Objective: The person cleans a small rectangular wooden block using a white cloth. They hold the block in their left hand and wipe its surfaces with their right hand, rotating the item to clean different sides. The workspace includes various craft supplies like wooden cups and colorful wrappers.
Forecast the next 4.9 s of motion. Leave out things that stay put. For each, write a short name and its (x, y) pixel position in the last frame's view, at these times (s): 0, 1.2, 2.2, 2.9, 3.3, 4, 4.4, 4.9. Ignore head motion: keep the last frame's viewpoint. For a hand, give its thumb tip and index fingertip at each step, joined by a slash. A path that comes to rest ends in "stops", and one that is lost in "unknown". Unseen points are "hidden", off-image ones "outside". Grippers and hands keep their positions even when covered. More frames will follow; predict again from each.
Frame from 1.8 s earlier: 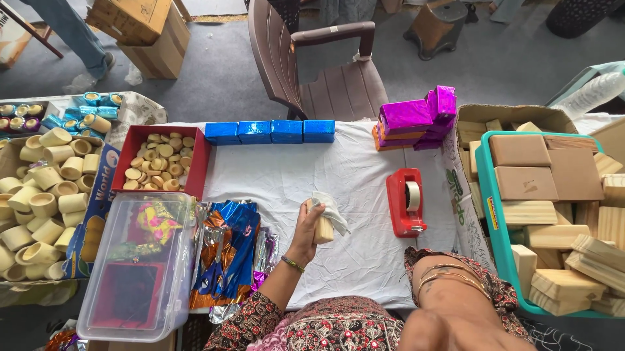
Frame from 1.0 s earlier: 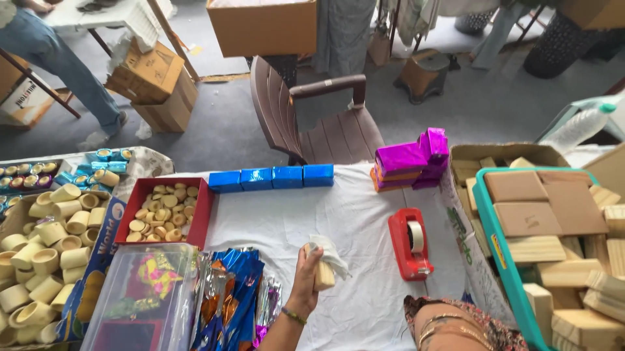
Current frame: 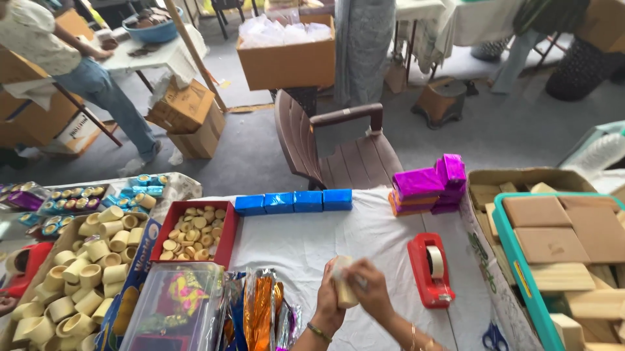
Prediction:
small rectangular wooden block: (345, 284) (346, 295) (341, 292) (339, 301) (337, 303) (339, 295) (337, 289) (336, 285)
small white cloth: (348, 272) (343, 270) (336, 278) (348, 279) (350, 295) (337, 279) (332, 289) (333, 291)
left hand: (326, 266)/(340, 259) (327, 271)/(345, 273) (323, 272)/(340, 275) (330, 279)/(337, 280) (338, 298)/(326, 282) (326, 279)/(334, 273) (324, 273)/(336, 273) (324, 272)/(340, 273)
right hand: (344, 279)/(340, 271) (344, 279)/(338, 273) (339, 292)/(335, 288) (350, 284)/(347, 278) (348, 295)/(347, 291) (340, 291)/(336, 284) (338, 298)/(333, 291) (341, 297)/(335, 290)

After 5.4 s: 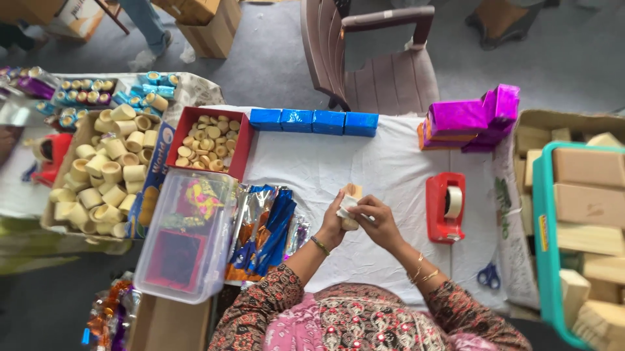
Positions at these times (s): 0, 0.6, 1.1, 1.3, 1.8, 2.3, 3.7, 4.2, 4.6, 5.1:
small white cloth: (348, 207) (356, 193) (354, 190) (345, 204) (357, 193) (360, 190) (362, 193) (364, 191) (359, 194) (365, 206)
left hand: (339, 190)/(354, 192) (341, 189)/(356, 189) (343, 189)/(355, 186) (338, 187)/(353, 185) (347, 192)/(361, 190) (345, 194)/(358, 190) (352, 193)/(360, 187) (343, 194)/(354, 188) (337, 193)/(351, 185) (353, 194)/(357, 189)
right hand: (354, 216)/(349, 208) (359, 204)/(355, 198) (357, 202)/(351, 194) (354, 209)/(348, 201) (359, 206)/(352, 200) (362, 200)/(357, 193) (362, 203)/(361, 190) (367, 204)/(366, 192) (363, 203)/(361, 194) (366, 200)/(370, 196)

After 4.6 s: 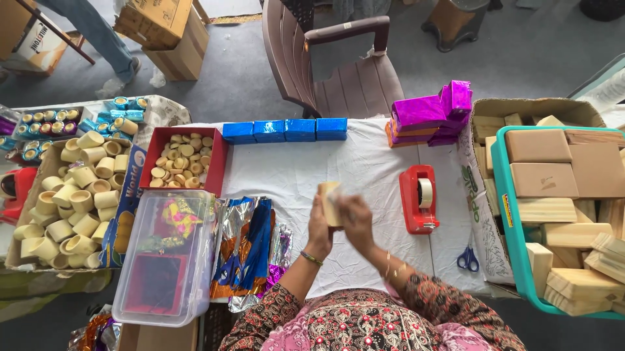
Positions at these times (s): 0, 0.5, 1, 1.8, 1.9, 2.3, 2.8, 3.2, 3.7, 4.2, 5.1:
small rectangular wooden block: (331, 204) (332, 201) (330, 207) (328, 202) (341, 217) (340, 220) (339, 213) (341, 212) (341, 213) (350, 218) (337, 215)
small white cloth: (336, 196) (343, 207) (332, 194) (336, 204) (341, 186) (337, 188) (340, 193) (344, 183) (342, 186) (354, 188) (335, 185)
left hand: (314, 197)/(327, 189) (330, 197)/(334, 192) (326, 198)/(331, 185) (325, 196)/(325, 185) (334, 202)/(333, 191) (333, 204)/(333, 195) (331, 198)/(333, 191) (329, 197)/(336, 200) (329, 197)/(341, 199) (352, 220)/(355, 210) (325, 205)/(343, 200)
right hand: (340, 204)/(337, 196) (343, 201)/(346, 197) (336, 204)/(344, 175) (336, 202)/(343, 181) (342, 190)/(346, 173) (340, 191)/(345, 177) (344, 192)/(346, 176) (346, 188)/(347, 170) (347, 188)/(338, 182) (355, 181)/(354, 192) (338, 194)/(343, 170)

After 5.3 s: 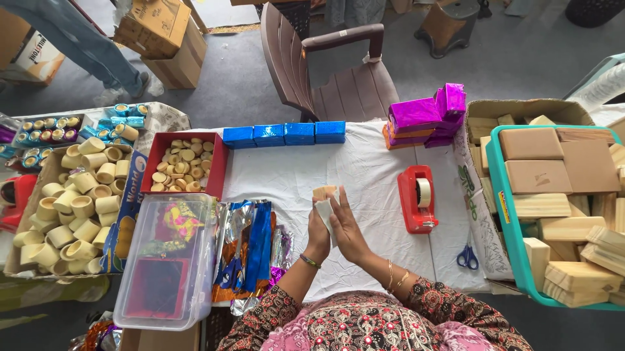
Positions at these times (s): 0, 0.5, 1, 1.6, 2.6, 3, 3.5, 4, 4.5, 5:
small rectangular wooden block: (326, 204) (330, 211) (326, 202) (339, 224) (328, 214) (331, 217) (342, 227) (335, 224) (350, 220) (340, 220)
small white cloth: (325, 214) (338, 205) (333, 207) (337, 195) (336, 210) (337, 208) (342, 199) (336, 205) (354, 184) (338, 196)
left hand: (313, 203)/(332, 199) (330, 205)/(333, 201) (322, 197)/(318, 183) (327, 206)/(332, 200) (324, 201)/(327, 197) (327, 204)/(330, 200) (331, 207)/(332, 203) (325, 205)/(327, 201) (350, 224)/(342, 214) (338, 213)/(327, 197)
right hand: (334, 209)/(332, 187) (342, 202)/(345, 181) (336, 203)/(341, 185) (344, 195)/(341, 183) (338, 205)/(333, 195) (340, 206)/(334, 197) (343, 200)/(332, 198) (339, 202)/(332, 198) (358, 185)/(349, 185) (342, 198)/(343, 179)

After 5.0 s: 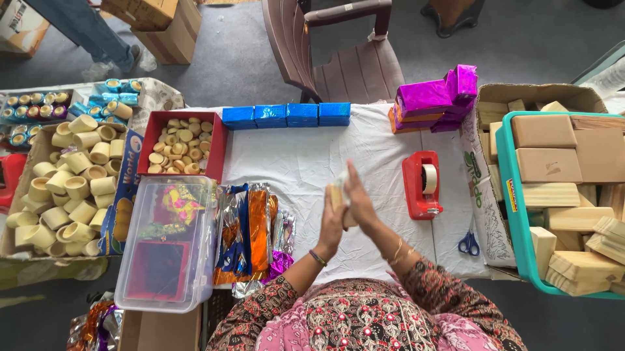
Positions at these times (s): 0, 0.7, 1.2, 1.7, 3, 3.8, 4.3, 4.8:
small rectangular wooden block: (343, 206) (326, 193) (327, 195) (329, 200) (328, 193) stops
small white cloth: (342, 181) (338, 206) (337, 206) (337, 194) (316, 209) (311, 219) (334, 187) (334, 193)
left hand: (341, 198)/(330, 182) (323, 186)/(319, 174) (326, 188)/(324, 178) (330, 191)/(325, 180) (317, 190)/(331, 181) (311, 191)/(327, 184) (330, 186)/(329, 182) (323, 182)/(325, 179)
right hand: (346, 184)/(348, 164) (339, 193)/(337, 181) (339, 192)/(334, 183) (340, 188)/(338, 178) (325, 211)/(316, 192) (317, 219)/(318, 191) (339, 194)/(343, 174) (338, 193)/(343, 177)

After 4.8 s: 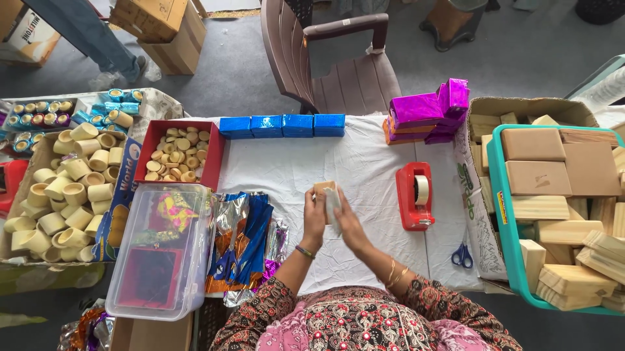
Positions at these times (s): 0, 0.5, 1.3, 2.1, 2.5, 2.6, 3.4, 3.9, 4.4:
small rectangular wooden block: (325, 201) (322, 197) (329, 207) (333, 212) (333, 200) (346, 208) (322, 196) (328, 201) (333, 210)
small white cloth: (333, 205) (331, 213) (334, 202) (335, 191) (354, 186) (356, 181) (331, 214) (332, 208) (334, 192)
left hand: (322, 193)/(324, 190) (315, 188)/(318, 179) (326, 193)/(324, 186) (330, 198)/(323, 188) (330, 197)/(316, 190) (343, 211)/(335, 198) (312, 187)/(317, 178) (309, 189)/(323, 183) (322, 195)/(329, 189)
right hand: (337, 205)/(343, 188) (335, 207)/(339, 189) (339, 201)/(343, 183) (338, 194)/(337, 181) (357, 187)/(350, 182) (360, 181)/(351, 180) (339, 206)/(338, 186) (336, 202)/(339, 179) (340, 190)/(345, 172)

